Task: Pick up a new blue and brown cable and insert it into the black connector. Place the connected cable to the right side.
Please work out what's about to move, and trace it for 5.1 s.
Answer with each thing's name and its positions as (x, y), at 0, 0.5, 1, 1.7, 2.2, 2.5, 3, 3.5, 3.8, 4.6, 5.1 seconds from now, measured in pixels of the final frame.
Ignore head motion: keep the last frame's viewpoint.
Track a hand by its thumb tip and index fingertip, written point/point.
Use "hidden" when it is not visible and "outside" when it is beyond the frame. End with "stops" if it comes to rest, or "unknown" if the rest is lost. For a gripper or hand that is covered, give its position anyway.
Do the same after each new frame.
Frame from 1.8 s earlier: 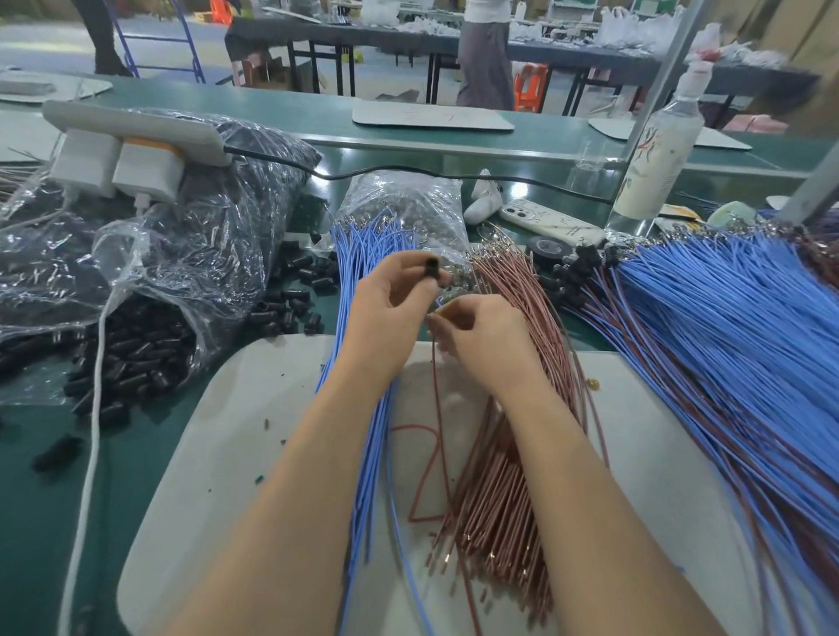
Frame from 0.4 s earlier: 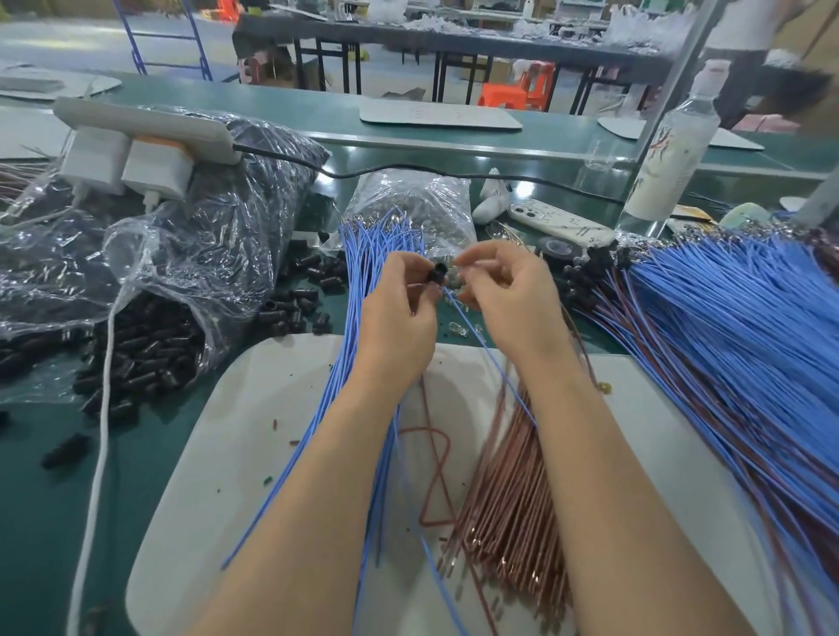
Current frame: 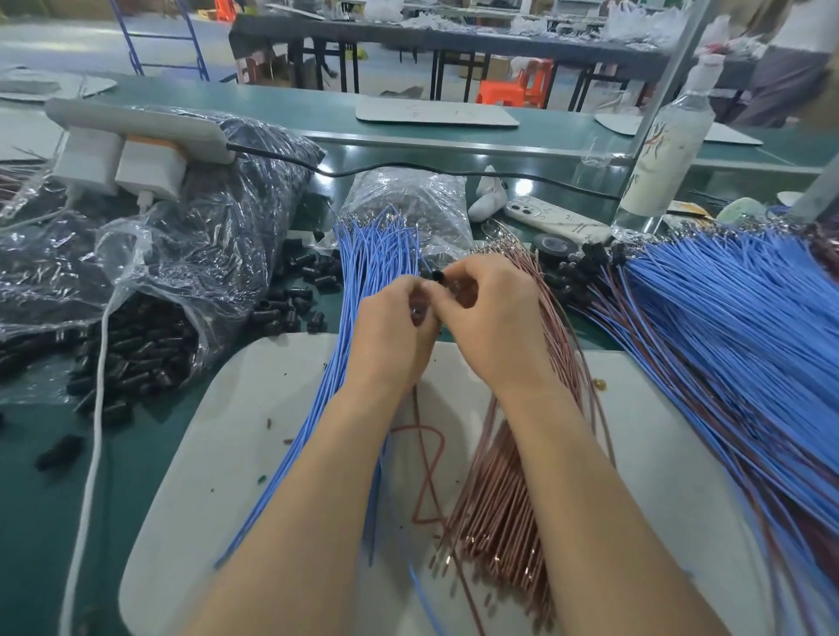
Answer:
black connector with blue and brown cables: (437, 278) (425, 285) (425, 285) (452, 297) (448, 304) (448, 298) (435, 166) (665, 334) (644, 324) hidden hidden
small clear cap: (445, 276) (441, 277) (438, 279) (465, 289) (458, 244) (452, 212) (440, 148) hidden hidden hidden hidden
left hand: (435, 300)/(437, 295) (421, 292)/(435, 307) (420, 285)/(432, 308) (455, 311)/(464, 295) (443, 314)/(458, 301) (441, 307)/(455, 292) (438, 175)/(444, 165) (650, 230)/(657, 248) (658, 340)/(641, 350) (305, 270)/(308, 253) (219, 227)/(217, 203)
right hand: (426, 281)/(439, 280) (458, 279)/(442, 246) (448, 278)/(440, 268) (471, 290)/(466, 285) (458, 302)/(456, 295) (459, 285)/(459, 290) (449, 230)/(393, 256) (705, 301)/(694, 307) (673, 351)/(678, 347) (446, 312)/(443, 301) (316, 299)/(311, 292)

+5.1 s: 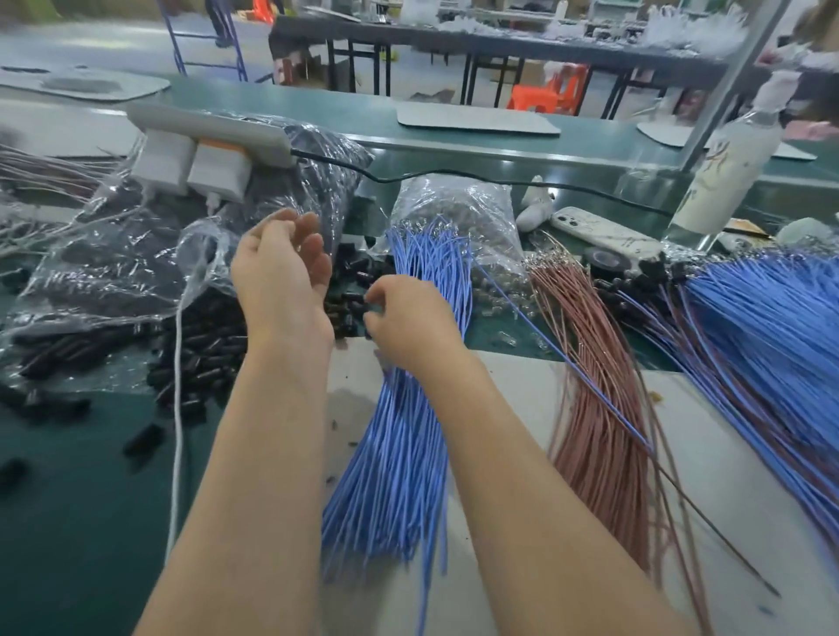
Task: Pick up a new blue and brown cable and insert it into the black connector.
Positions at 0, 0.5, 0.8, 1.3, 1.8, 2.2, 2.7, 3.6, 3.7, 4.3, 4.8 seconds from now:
black connector: hidden hidden hidden (455, 239) (473, 294) (475, 292) (487, 297) (548, 322) (563, 343) (519, 278) (491, 302)
blue cable: (566, 357) (566, 357) (566, 357) (547, 337) (529, 320) (532, 340) (590, 356) (565, 305) (601, 328) (604, 240) (576, 279)
left hand: (295, 234)/(295, 211) (289, 235)/(292, 214) (303, 236)/(307, 219) (446, 239)/(463, 245) (486, 294)/(481, 302) (485, 298)/(491, 286) (494, 298)/(502, 277) (554, 313)/(560, 327) (579, 328)/(588, 346) (527, 271)/(538, 281) (503, 308)/(499, 301)
right hand: (374, 305)/(368, 297) (368, 298)/(355, 279) (358, 303)/(350, 292) (450, 247)/(461, 237) (533, 342)/(534, 329) (543, 342)/(541, 326) (559, 288)/(552, 290) (566, 272)/(567, 273) (568, 274)/(562, 277) (687, 254)/(601, 241) (586, 266)/(570, 276)

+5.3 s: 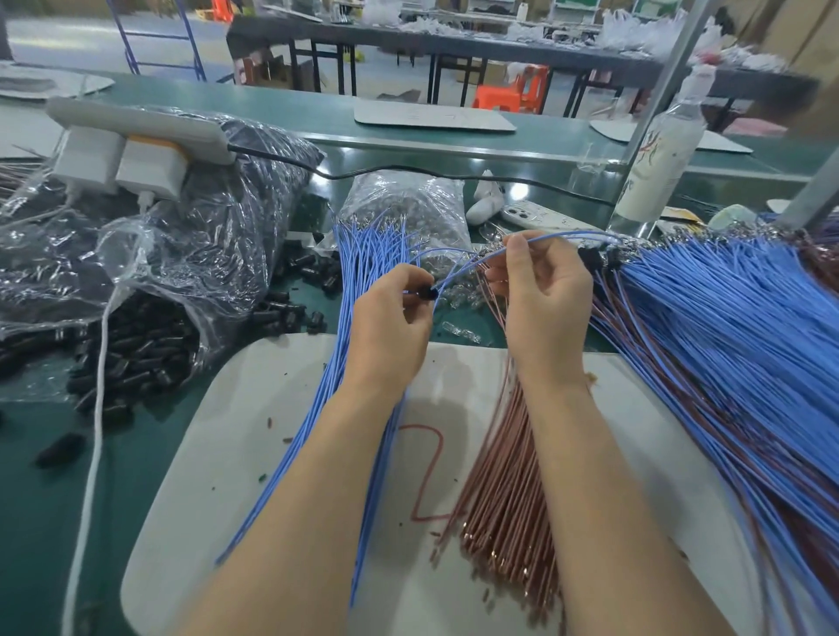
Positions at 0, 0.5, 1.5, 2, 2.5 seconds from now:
black connector: (426, 292) (430, 290) (460, 284) (466, 283) (450, 264)
blue cable: (518, 241) (522, 240) (514, 248) (517, 222) (481, 209)
left hand: (425, 294)/(437, 281) (435, 295)/(434, 289) (456, 288)/(464, 272) (464, 291)/(469, 272) (449, 273)/(458, 268)
right hand: (514, 235)/(504, 246) (517, 233)/(504, 243) (481, 249)/(472, 266) (475, 250)/(452, 264) (483, 249)/(446, 263)

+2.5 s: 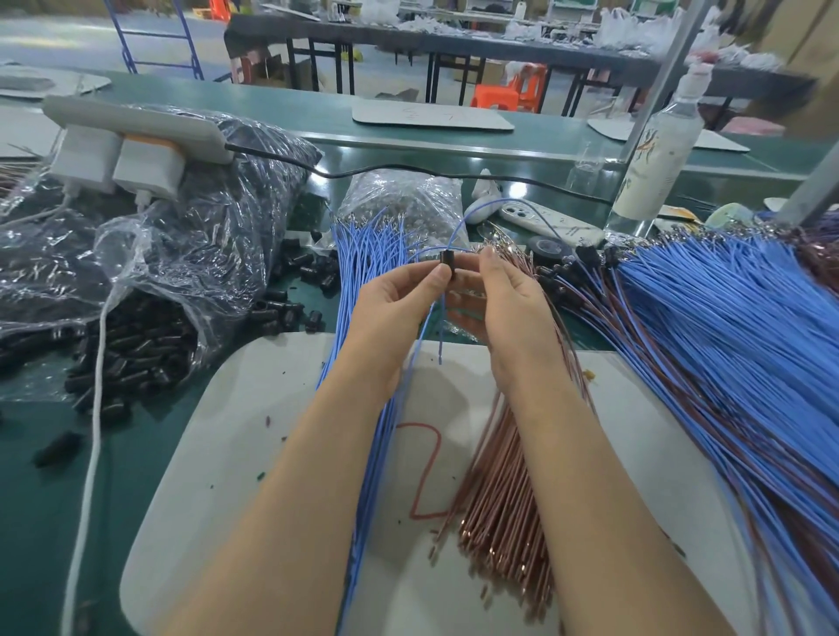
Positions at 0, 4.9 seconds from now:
black connector: (447, 262) (433, 279)
blue cable: (478, 207) (444, 385)
left hand: (446, 271)/(456, 266) (440, 279)/(436, 281)
right hand: (480, 247)/(443, 261) (436, 305)/(427, 318)

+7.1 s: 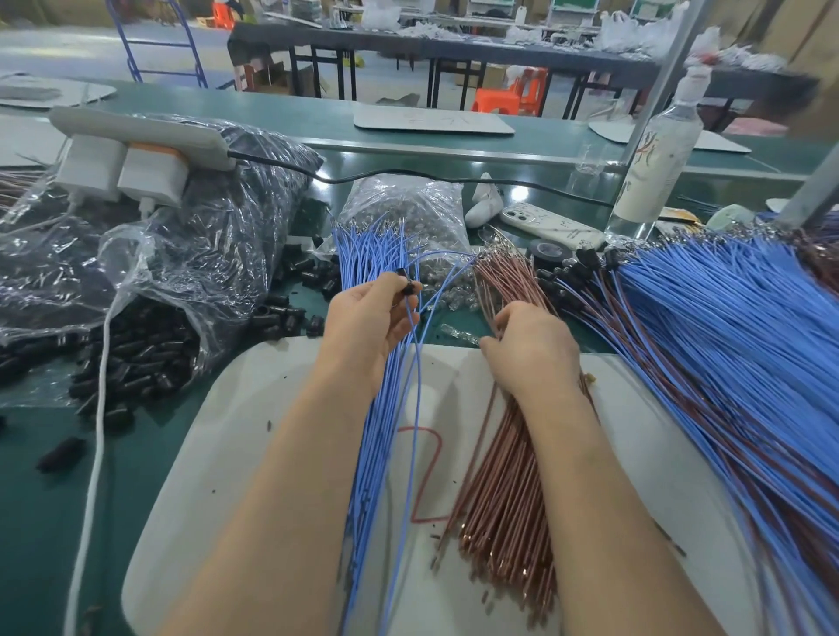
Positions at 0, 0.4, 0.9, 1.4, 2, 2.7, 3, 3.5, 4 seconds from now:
black connector: (405, 283) (419, 285) (428, 283) (432, 282) (479, 335) (456, 303) (449, 297) stops
blue cable: (418, 393) (426, 396) (429, 398) (428, 402) (458, 411) (437, 403) (399, 442) (389, 482) (381, 516)
brown cable: (488, 407) (505, 331) (468, 378) (459, 415) (528, 291) (518, 265) (535, 251) (527, 243) (513, 271)
left hand: (403, 279)/(420, 285) (415, 283)/(433, 287) (426, 284)/(439, 287) (427, 279)/(440, 280) (479, 332)/(482, 330) (454, 308)/(458, 304) (449, 301)/(450, 299) (447, 302)/(455, 294) (446, 297)/(454, 288)
right hand: (487, 329)/(503, 318) (515, 296)/(516, 274) (480, 317)/(484, 300) (445, 327)/(425, 318) (598, 271)/(602, 261) (503, 270)/(496, 269) (537, 248)/(523, 254) (506, 252)/(496, 262) (463, 284)/(458, 287)

